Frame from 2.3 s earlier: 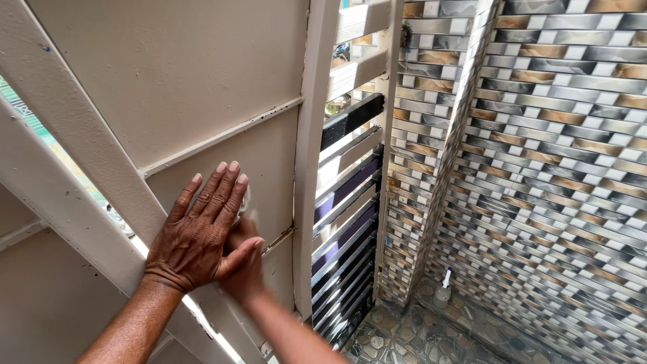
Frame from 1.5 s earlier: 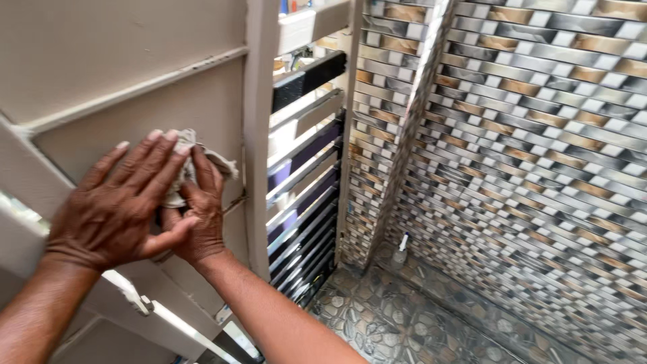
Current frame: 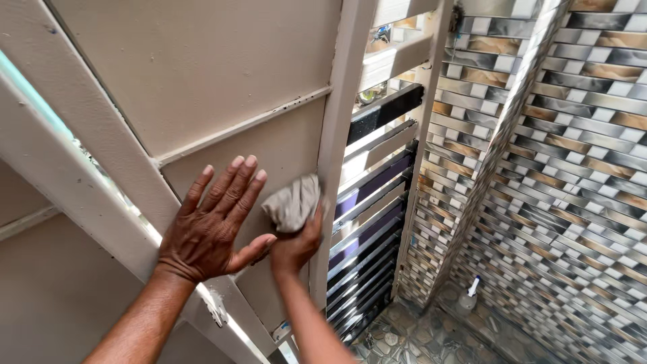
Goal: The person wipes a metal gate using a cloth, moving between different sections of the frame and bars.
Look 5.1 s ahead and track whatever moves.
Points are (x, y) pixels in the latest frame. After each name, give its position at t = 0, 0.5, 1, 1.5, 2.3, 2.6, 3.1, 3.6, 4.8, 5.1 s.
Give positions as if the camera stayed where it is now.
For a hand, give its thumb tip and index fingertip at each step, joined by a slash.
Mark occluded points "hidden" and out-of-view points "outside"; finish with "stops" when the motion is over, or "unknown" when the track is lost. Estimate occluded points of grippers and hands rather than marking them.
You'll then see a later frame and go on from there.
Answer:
off-white cloth with dark blue trim: (292, 203) (291, 230) (251, 212) (167, 145) (137, 77) outside outside (85, 23) (210, 217) (132, 42)
left hand: (273, 238)/(260, 172) (278, 233)/(271, 167) (276, 224)/(268, 160) (126, 169)/(100, 104) (52, 91)/(11, 6) (7, 97)/outside outside (48, 71)/outside (193, 250)/(181, 229) (80, 106)/(64, 62)
right hand: (287, 213)/(303, 196) (295, 246)/(287, 229) (224, 238)/(221, 241) (152, 183)/(139, 174) (153, 136)/(112, 126) (88, 2)/outside outside (128, 111)/(105, 108) (207, 245)/(195, 248) (113, 104)/(97, 97)

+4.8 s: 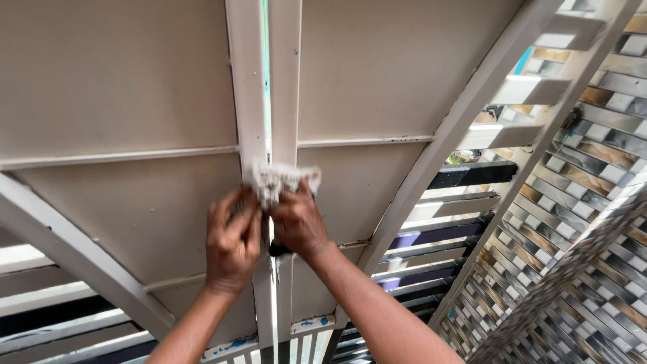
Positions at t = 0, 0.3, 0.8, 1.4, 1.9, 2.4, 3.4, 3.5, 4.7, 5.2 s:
off-white cloth with dark blue trim: (281, 185) (280, 22) (230, 163) (240, 194) (247, 219) (305, 211) (302, 278) (302, 283) (293, 281) (281, 334)
left hand: (259, 206)/(257, 185) (227, 63)/(229, 27) (236, 42)/outside (227, 134)/(245, 110) (232, 183)/(250, 153) (266, 235)/(259, 195) (289, 307)/(277, 276) (289, 306)/(273, 278) unknown
right hand: (270, 207)/(261, 205) (247, 68)/(239, 59) (234, 189)/(243, 160) (206, 213)/(223, 177) (227, 236)/(231, 225) (294, 247)/(291, 238) (292, 296)/(287, 283) (294, 299)/(288, 285) (284, 297)/(277, 286) (284, 344)/(275, 336)

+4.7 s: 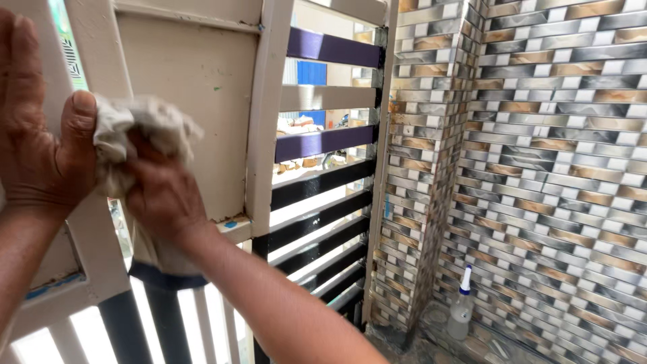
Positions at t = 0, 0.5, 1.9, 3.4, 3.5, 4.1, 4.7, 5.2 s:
off-white cloth with dark blue trim: (142, 136) (138, 229) (100, 24) outside (9, 20) (48, 21) (90, 176) (136, 230)
right hand: (130, 172)/(110, 152) (150, 250)/(123, 233) (136, 40)/outside outside outside (73, 72)/(106, 33) (91, 160)/(132, 107) (131, 198)/(140, 171)

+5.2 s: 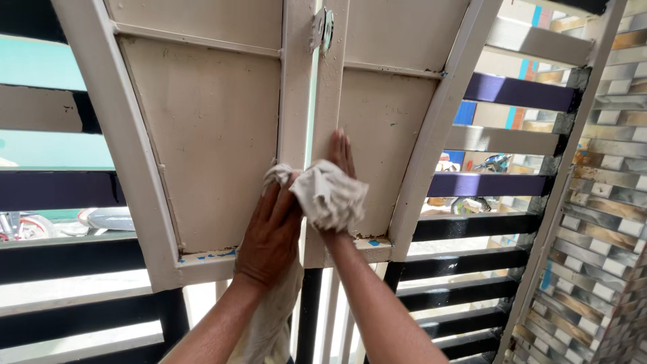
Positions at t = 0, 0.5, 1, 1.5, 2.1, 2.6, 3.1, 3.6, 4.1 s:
off-white cloth with dark blue trim: (318, 200) (315, 214) (319, 225) (311, 221) (337, 161) (332, 257) (364, 265) (400, 267) (335, 253)
left hand: (295, 217)/(305, 191) (290, 207)/(299, 175) (321, 195)/(342, 166) (322, 195)/(346, 156) (353, 163)/(361, 116) (339, 207)/(353, 175) (327, 230)/(347, 204) (332, 242)/(349, 214) (328, 242)/(338, 207)
right hand: (315, 178)/(323, 160) (305, 191)/(317, 161) (327, 196)/(341, 167) (304, 226)/(334, 175) (340, 185)/(352, 149) (349, 262)/(346, 245) (381, 264)/(371, 243) (419, 263)/(416, 242) (352, 258)/(358, 240)

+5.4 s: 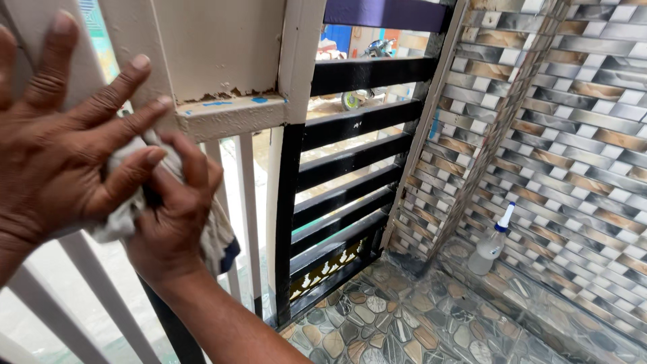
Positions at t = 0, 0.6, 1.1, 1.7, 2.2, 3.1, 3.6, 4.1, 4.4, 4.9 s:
off-white cloth with dark blue trim: (142, 187) (165, 206) (177, 276) (124, 314) (181, 259) (214, 345) (215, 335) (222, 363) (217, 337) (200, 229)
left hand: (156, 162)/(142, 97) (163, 173)/(156, 96) (143, 252)/(89, 200) (93, 326)/(114, 292) (182, 252)/(155, 216) outside/(178, 363) (174, 355)/(178, 351) outside/(197, 362) (185, 351)/(187, 345) (164, 279)/(157, 274)
right hand: (117, 190)/(128, 180) (181, 215)/(165, 192) (186, 274)/(172, 257) (150, 303)/(130, 300) (176, 287)/(186, 263) (221, 328)/(224, 318) (215, 346)/(212, 337) outside/(212, 358) (198, 355)/(205, 330) (188, 276)/(202, 243)

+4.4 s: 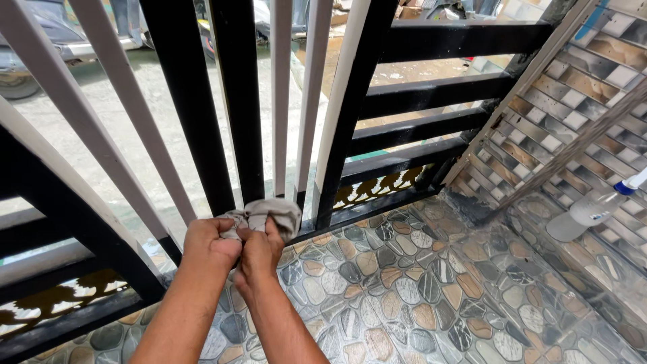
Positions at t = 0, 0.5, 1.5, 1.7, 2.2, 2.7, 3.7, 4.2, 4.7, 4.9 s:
off-white cloth with dark blue trim: (263, 218) (257, 60) (224, 194) (206, 101) (221, 189) (288, 80) (279, 79) (314, 62) (312, 134) (309, 140)
left hand: (232, 223)/(233, 219) (210, 121)/(202, 112) (198, 176)/(188, 160) (163, 105)/(150, 53) (208, 208)/(218, 187) (348, 112)/(297, 41) (343, 31)/outside outside (303, 119)/(300, 119) (293, 123)/(291, 120)
right hand: (242, 227)/(252, 207) (234, 111)/(257, 77) (177, 213)/(197, 191) (153, 168)/(166, 135) (222, 208)/(230, 212) (311, 137)/(308, 127) (290, 137)/(288, 134) (299, 111)/(286, 119) (294, 162)/(291, 161) (290, 160)/(286, 153)

